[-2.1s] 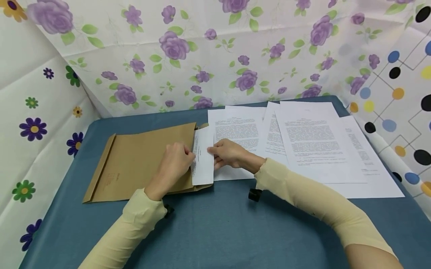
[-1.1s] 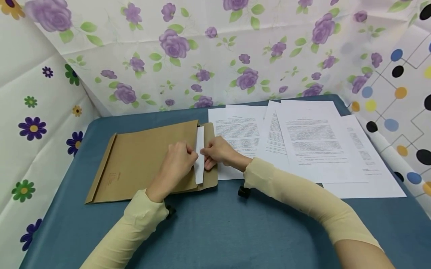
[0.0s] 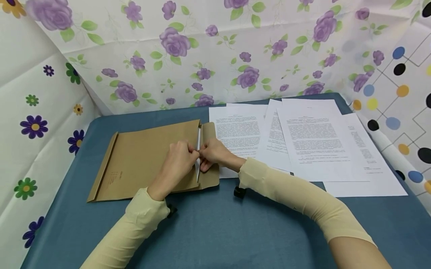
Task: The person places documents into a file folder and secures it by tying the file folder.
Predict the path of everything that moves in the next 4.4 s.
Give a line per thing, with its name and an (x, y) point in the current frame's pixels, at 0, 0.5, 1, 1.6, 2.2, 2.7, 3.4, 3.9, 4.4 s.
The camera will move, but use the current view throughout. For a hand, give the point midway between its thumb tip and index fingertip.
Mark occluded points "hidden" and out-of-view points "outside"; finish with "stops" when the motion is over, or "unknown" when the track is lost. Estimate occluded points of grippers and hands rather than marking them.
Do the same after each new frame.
right hand: (196, 156) (198, 156) (213, 142) (243, 129) (267, 121) (287, 117) (302, 116) (297, 114) (293, 117)

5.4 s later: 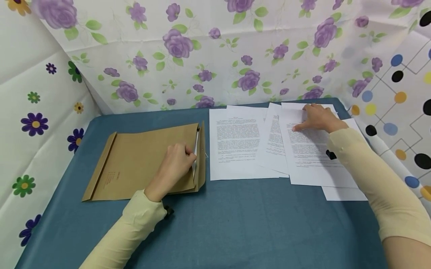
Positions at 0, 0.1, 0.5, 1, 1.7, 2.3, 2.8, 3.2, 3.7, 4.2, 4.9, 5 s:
white printed sheet: (314, 143) (314, 143) (314, 143) (317, 144) (326, 136) (328, 126) (304, 120) (279, 114) (261, 111) (253, 119) (248, 133) (246, 136)
right hand: (294, 120) (294, 120) (295, 118) (306, 112) (329, 100) (340, 90) (327, 90) (309, 92) (294, 93) (285, 102) (277, 114) (276, 116)

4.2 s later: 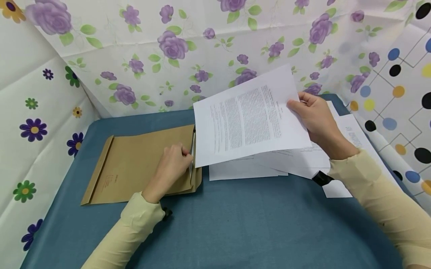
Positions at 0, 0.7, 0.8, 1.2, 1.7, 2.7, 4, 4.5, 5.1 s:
white printed sheet: (248, 118) (242, 133) (240, 135) (237, 141) (236, 146) (197, 151) (202, 154) stops
right hand: (281, 100) (273, 113) (271, 115) (267, 121) (264, 121) (228, 135) (212, 150) (209, 157) (204, 157)

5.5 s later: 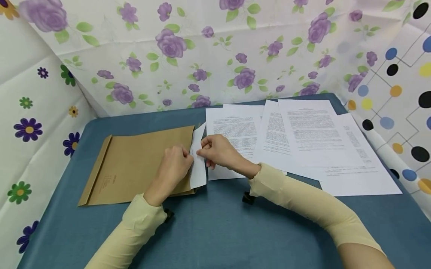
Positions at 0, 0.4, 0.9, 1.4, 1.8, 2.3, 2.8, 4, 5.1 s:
right hand: (199, 153) (202, 156) (198, 160) (201, 150) (195, 149) (193, 149) (196, 144) (245, 129) (289, 120)

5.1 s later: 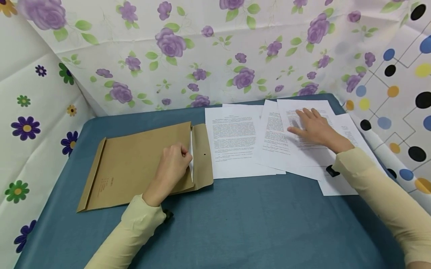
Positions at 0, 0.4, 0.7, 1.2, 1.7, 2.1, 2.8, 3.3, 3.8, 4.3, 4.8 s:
white printed sheet: (312, 132) (312, 132) (312, 132) (310, 132) (309, 133) (311, 136) (312, 135) (310, 132) (308, 124) (317, 95) (301, 84)

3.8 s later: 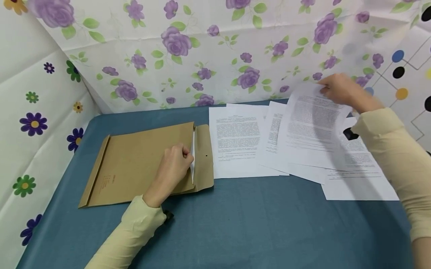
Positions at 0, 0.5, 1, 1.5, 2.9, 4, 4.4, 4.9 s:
white printed sheet: (314, 125) (323, 96) (307, 85) (274, 106) (244, 146) (243, 144) (237, 149) (220, 156)
right hand: (314, 91) (343, 62) (340, 56) (307, 89) (273, 127) (272, 125) (265, 131) (252, 139)

